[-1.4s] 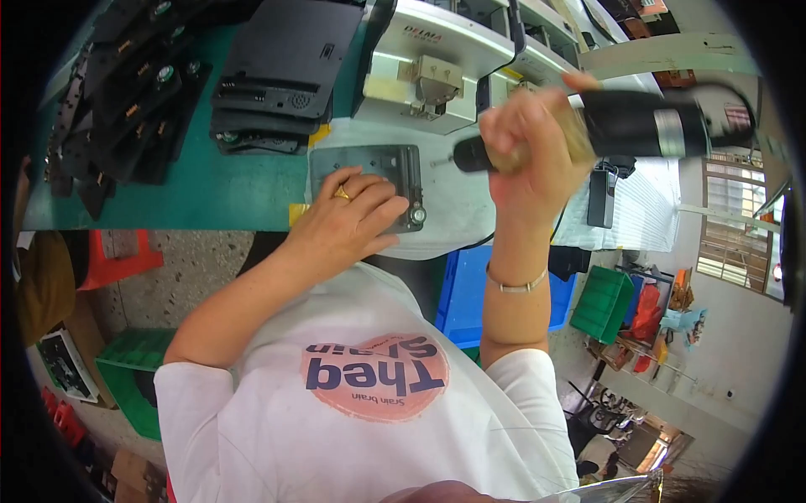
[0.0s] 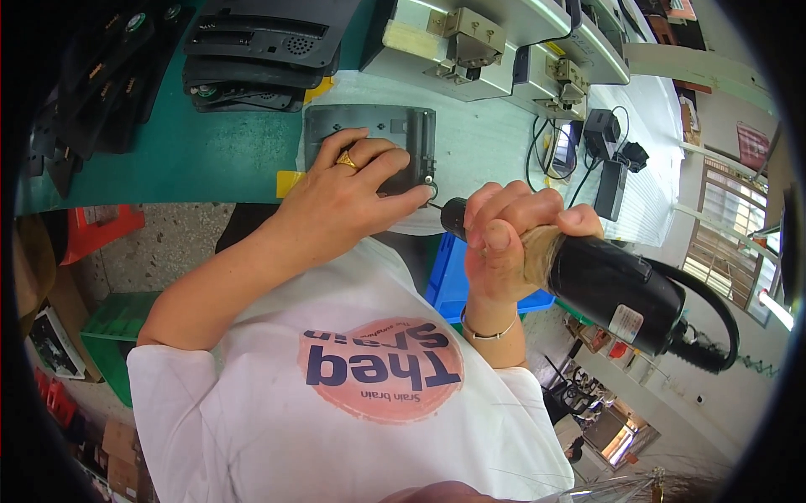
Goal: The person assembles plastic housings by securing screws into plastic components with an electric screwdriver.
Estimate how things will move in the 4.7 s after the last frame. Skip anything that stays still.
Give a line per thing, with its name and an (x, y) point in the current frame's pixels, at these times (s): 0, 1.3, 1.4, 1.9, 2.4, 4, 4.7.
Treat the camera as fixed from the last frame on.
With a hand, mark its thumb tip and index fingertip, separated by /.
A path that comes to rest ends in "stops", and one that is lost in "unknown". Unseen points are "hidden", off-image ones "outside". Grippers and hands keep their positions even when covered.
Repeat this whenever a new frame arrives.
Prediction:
black electric screwdriver: (579, 270) (600, 220) (604, 207) (616, 231) (610, 265) (574, 224) (567, 202)
left hand: (386, 216)/(421, 195) (390, 218)/(421, 195) (390, 217)/(421, 195) (407, 218)/(428, 182) (405, 209)/(407, 196) (356, 213)/(372, 199) unknown
right hand: (482, 230)/(566, 213) (564, 184)/(608, 159) (573, 166)/(615, 154) (594, 188)/(641, 175) (588, 232)/(649, 202) (476, 187)/(549, 148) (464, 171)/(527, 132)

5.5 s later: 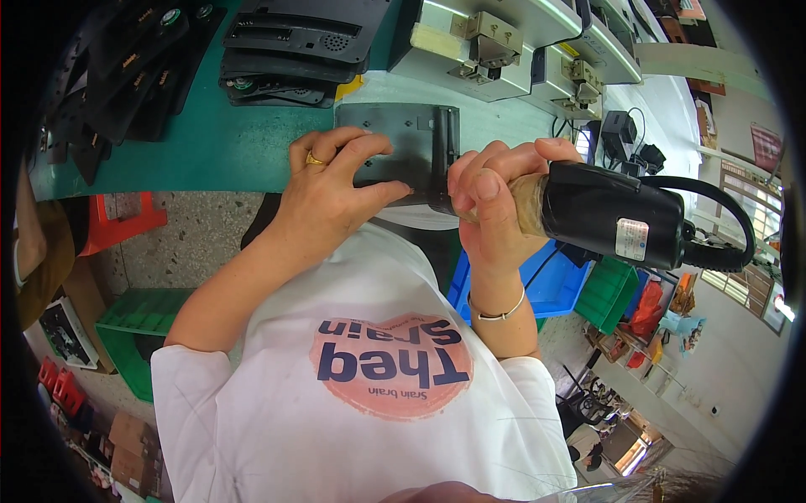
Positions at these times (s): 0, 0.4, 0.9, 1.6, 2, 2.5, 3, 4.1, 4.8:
black electric screwdriver: (579, 209) (577, 210) (561, 208) (559, 178) (565, 187) (556, 232) (622, 146) (592, 240) (581, 241)
right hand: (477, 174)/(545, 129) (470, 172)/(544, 133) (436, 233)/(501, 132) (437, 157)/(484, 125) (445, 170)/(529, 108) (457, 205)/(530, 171) (585, 103)/(627, 104) (544, 218)/(618, 168) (517, 221)/(605, 158)

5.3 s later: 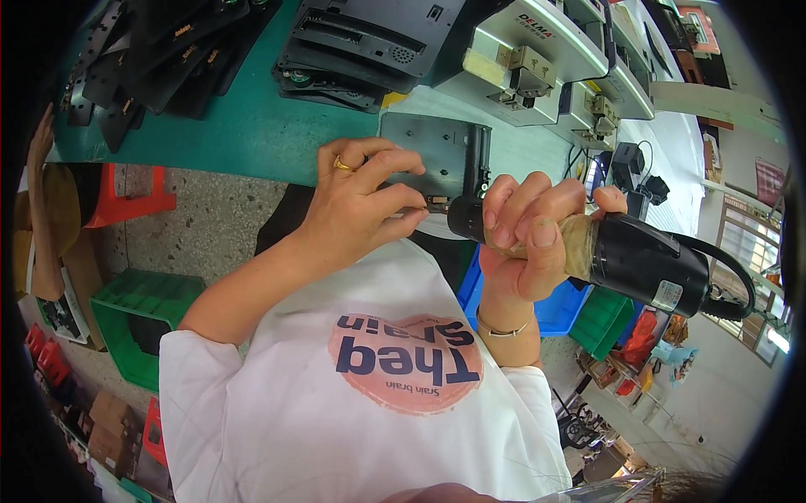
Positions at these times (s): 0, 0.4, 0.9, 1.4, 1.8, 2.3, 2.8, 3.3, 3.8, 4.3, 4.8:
black electric screwdriver: (592, 248) (584, 246) (582, 231) (571, 224) (556, 212) (554, 228) (602, 247) (622, 244) (607, 193) (601, 184) (599, 190)
black plastic housing plate: (432, 158) (433, 158) (433, 157) (433, 157) (432, 157) (434, 159) (434, 162) (433, 163) (471, 174) (484, 27) outside
left hand: (410, 216)/(406, 210) (411, 218)/(410, 208) (408, 215)/(410, 203) (407, 217)/(410, 194) (407, 215)/(410, 191) (409, 215)/(414, 186) (406, 219)/(413, 187) (413, 208)/(446, 146) (448, 235)/(458, 159) (419, 135)/(416, 4) outside
right hand: (542, 227)/(611, 185) (526, 226)/(600, 183) (520, 206)/(588, 170) (491, 189)/(559, 157) (463, 183)/(539, 138) (458, 194)/(540, 154) (567, 216)/(623, 187) (602, 212)/(638, 200) (572, 169)/(599, 158) (564, 162)/(591, 150) (567, 166)/(595, 156)

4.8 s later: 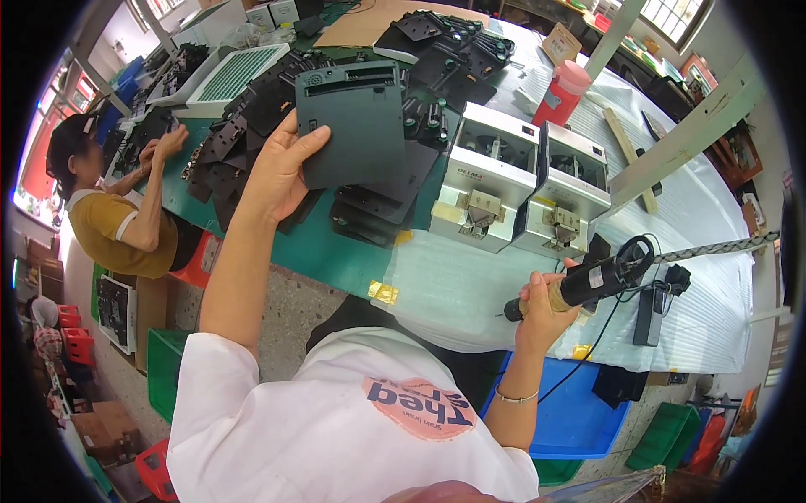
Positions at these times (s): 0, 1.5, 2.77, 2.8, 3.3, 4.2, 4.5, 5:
black electric screwdriver: (570, 289) (574, 299) (569, 224) (568, 223) (539, 166) (548, 291) (548, 296) (547, 299)
black plastic housing plate: (351, 126) (389, 179) stops
black plastic housing plate: hidden (307, 102) (405, 298) (409, 299) (423, 289) stops
left hand: (322, 127)/(332, 106) (324, 105)/(318, 70) (379, 345)/(396, 269) (384, 344)/(402, 271) (406, 328)/(427, 277) (439, 324)/(447, 303) (450, 318)/(451, 305) (453, 320)/(457, 309)
right hand: (534, 274)/(565, 261) (539, 282)/(572, 267) (523, 194)/(569, 175) (523, 192)/(567, 173) (483, 166)/(512, 135) (513, 279)/(555, 241) (520, 281)/(566, 242) (516, 286)/(566, 248)

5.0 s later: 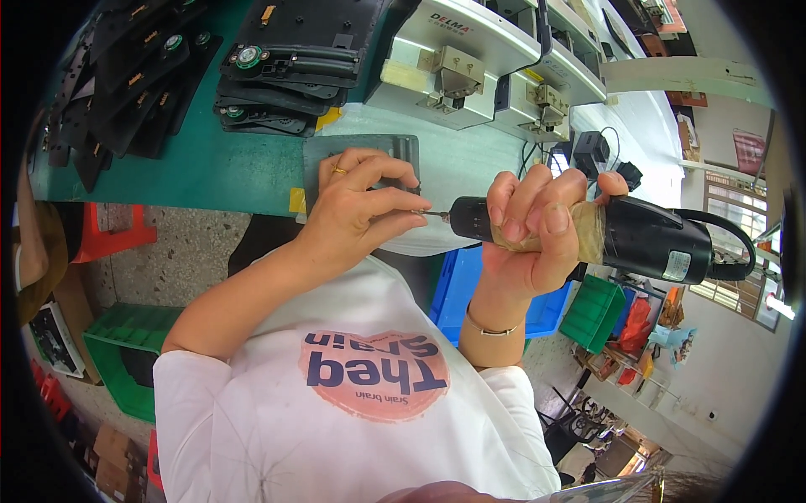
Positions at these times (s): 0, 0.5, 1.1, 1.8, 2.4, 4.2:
black electric screwdriver: (598, 233) (577, 208) (555, 192) (543, 200) (535, 226) (600, 183)
left hand: (414, 227)/(419, 211) (396, 233)/(406, 205) unknown
right hand: (560, 211)/(616, 163) (526, 180)/(581, 142) (496, 167)/(548, 132) (454, 180)/(531, 136) (442, 194)/(514, 179) (545, 153)/(596, 106)

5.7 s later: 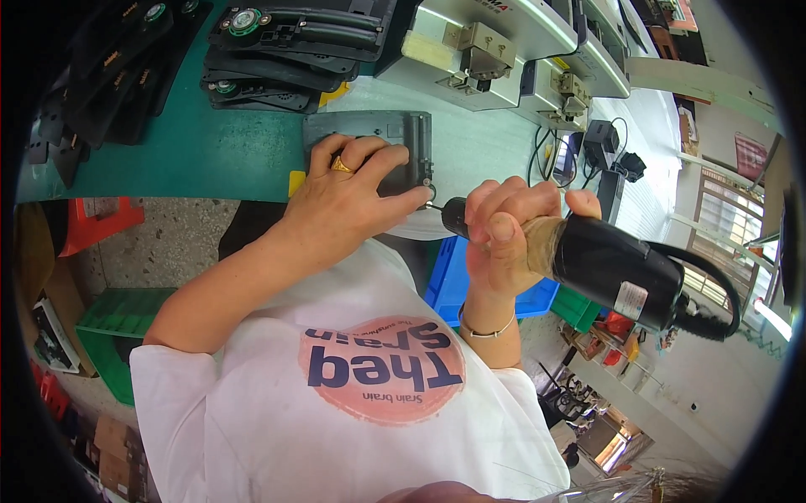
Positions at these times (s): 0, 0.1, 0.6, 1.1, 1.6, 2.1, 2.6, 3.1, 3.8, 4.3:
black electric screwdriver: (569, 254) (566, 260) (563, 282) (571, 258) (626, 242) (665, 187) (661, 170) (670, 144) (562, 225) (550, 219)
left hand: (387, 211)/(416, 200) (386, 210)/(415, 200) (389, 220)/(417, 198) (392, 218)/(422, 195) (378, 226)/(402, 170) (356, 222)/(376, 146) (356, 221)/(376, 143) (350, 226)/(365, 164) (345, 224)/(364, 208) (346, 220)/(366, 209)
right hand: (489, 216)/(567, 195) (486, 224)/(567, 204) (495, 231)/(568, 226) (502, 207)/(581, 199) (605, 202)/(647, 187) (657, 133)/(687, 154) (649, 119)/(678, 138) (645, 106)/(669, 104) (468, 198)/(538, 155) (452, 196)/(524, 148)

